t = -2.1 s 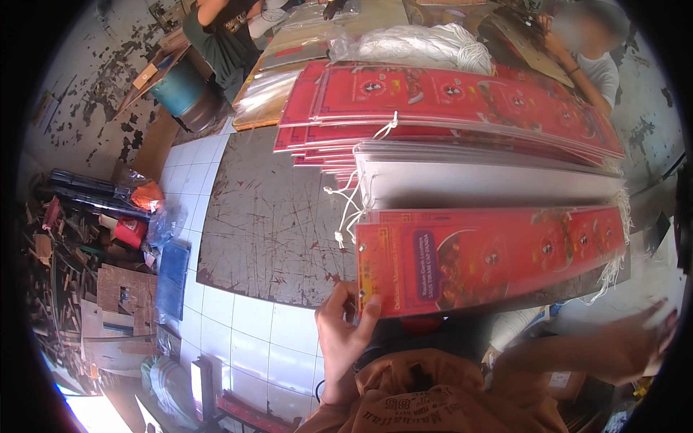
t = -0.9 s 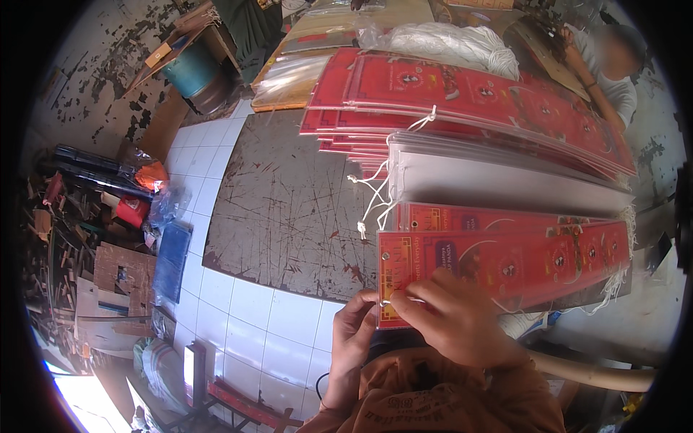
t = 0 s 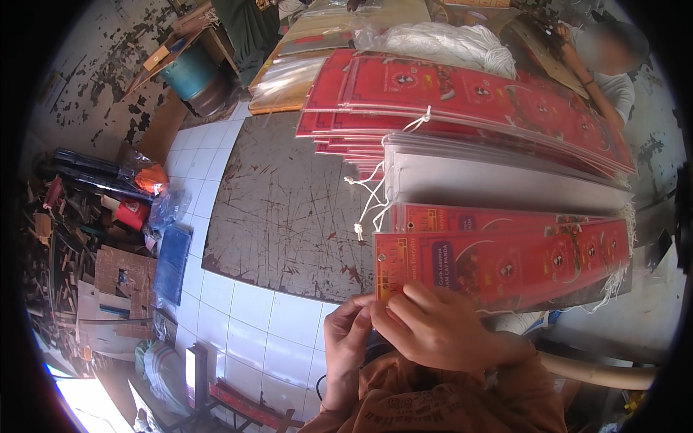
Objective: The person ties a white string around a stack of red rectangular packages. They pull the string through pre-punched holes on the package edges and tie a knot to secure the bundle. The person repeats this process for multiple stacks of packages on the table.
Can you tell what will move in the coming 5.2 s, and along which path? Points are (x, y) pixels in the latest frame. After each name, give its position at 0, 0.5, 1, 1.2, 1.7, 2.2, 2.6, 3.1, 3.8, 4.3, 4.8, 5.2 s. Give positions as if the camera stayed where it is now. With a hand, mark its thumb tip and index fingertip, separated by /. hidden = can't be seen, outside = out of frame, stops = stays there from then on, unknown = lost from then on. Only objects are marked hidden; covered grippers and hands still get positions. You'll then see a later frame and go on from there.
red rectangular package with white back: (507, 270) (506, 269) (508, 270) (508, 270) (506, 270) (506, 269) (504, 268) (519, 266) (522, 258) stops
white string: (487, 313) (400, 310) (463, 295) (422, 317) (394, 326) (390, 324) (388, 320) (376, 258) (401, 279) (386, 266) (388, 287) (374, 275)
left hand: (367, 310)/(376, 297) (324, 283)/(326, 281) (353, 267)/(356, 259) (365, 260)/(366, 249) (370, 258)/(376, 248) (374, 262)/(379, 251) (360, 251)/(360, 247) (282, 278)/(294, 288) (424, 335)/(425, 314) (385, 384)/(445, 310) (391, 383)/(409, 333) (364, 326)/(383, 321)
right hand: (394, 323)/(387, 310) (445, 322)/(456, 315) (612, 229)/(593, 245) (484, 267)/(474, 248) (402, 260)/(402, 251) (394, 268)/(395, 254) (388, 275)/(401, 245) (428, 261)/(455, 229) (445, 332)/(453, 316) (415, 347)/(429, 333) (424, 352)/(430, 351) (397, 351)/(400, 337)

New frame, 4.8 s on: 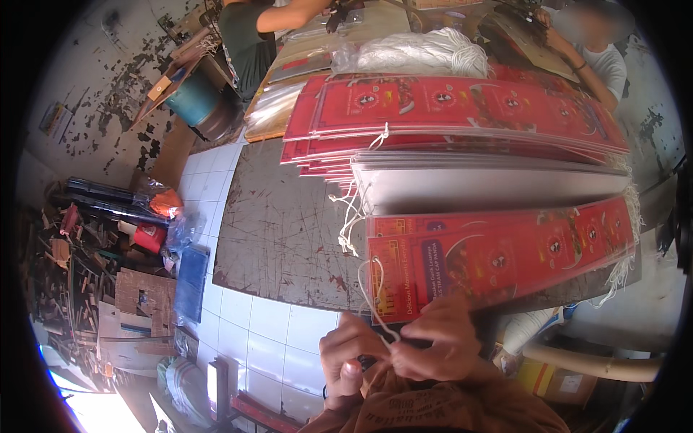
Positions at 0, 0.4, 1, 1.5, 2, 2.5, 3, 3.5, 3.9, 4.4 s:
red rectangular package with white back: (499, 261) (499, 261) (499, 261) (499, 261) (499, 261) (499, 261) (499, 261) (499, 261) (514, 255) (510, 230)
white string: (366, 292) (357, 282) (370, 274) (375, 272) (376, 274) (374, 271) (379, 269) (348, 285) (369, 272) (367, 250)
left hand: (354, 378)/(381, 334) (340, 327)/(361, 324) (367, 314)/(365, 312) (365, 301)/(365, 302) (374, 299)/(360, 290) (351, 303)/(340, 298) (380, 305)/(361, 294) (318, 299)/(305, 288) (297, 259)/(301, 258) (301, 264)/(303, 260)
right hand: (393, 353)/(393, 351) (369, 350)/(369, 337) (372, 315)/(372, 303) (375, 309)/(373, 293) (379, 309)/(381, 294) (372, 307)/(367, 293) (383, 300)/(375, 282) (379, 315)/(376, 284) (491, 304)/(502, 257) (499, 269)/(505, 236)

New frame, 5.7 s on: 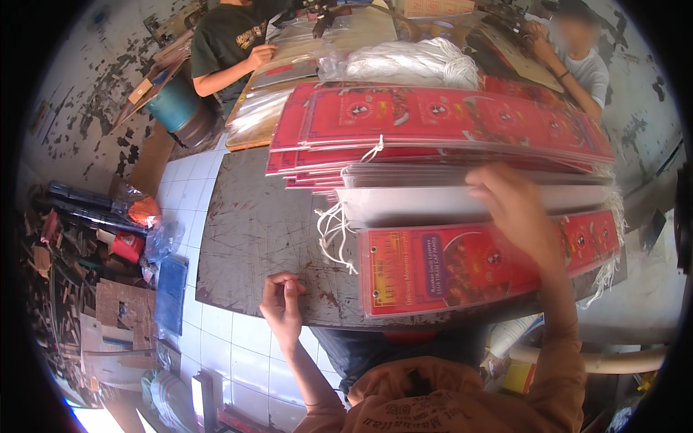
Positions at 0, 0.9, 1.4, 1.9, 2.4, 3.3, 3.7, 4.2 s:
left hand: (289, 280)/(292, 278) (293, 278)/(295, 277) (301, 276)/(300, 275) (303, 280)/(302, 279) (305, 286)/(304, 288) (526, 398)/(528, 393) (523, 395)/(526, 392) (509, 361)/(517, 363)
right hand: (480, 194)/(476, 183) (570, 277)/(575, 268) (565, 319)/(571, 315) (567, 309)/(565, 310) (566, 310)/(565, 313) (603, 281)/(596, 283) (603, 258)/(600, 249) (608, 250)/(605, 248)

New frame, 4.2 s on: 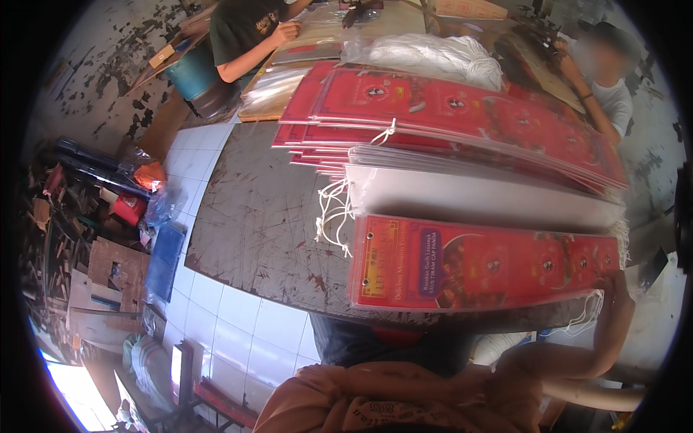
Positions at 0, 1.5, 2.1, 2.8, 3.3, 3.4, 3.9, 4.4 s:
white string: (590, 306) (570, 254) (560, 255) (582, 269) (589, 274) (589, 275) (588, 275) (585, 271)
left hand: (492, 377)/(499, 381) (474, 387)/(480, 379) (466, 396)/(472, 383) (456, 401)/(460, 389) (454, 402)/(458, 390) (451, 401)/(455, 390) (454, 403)/(459, 396) (345, 355)/(364, 322)
right hand: (611, 280)/(608, 277) (574, 255)/(573, 248) (566, 259)/(564, 250) (569, 259)/(570, 245) (558, 256)/(561, 241) stops

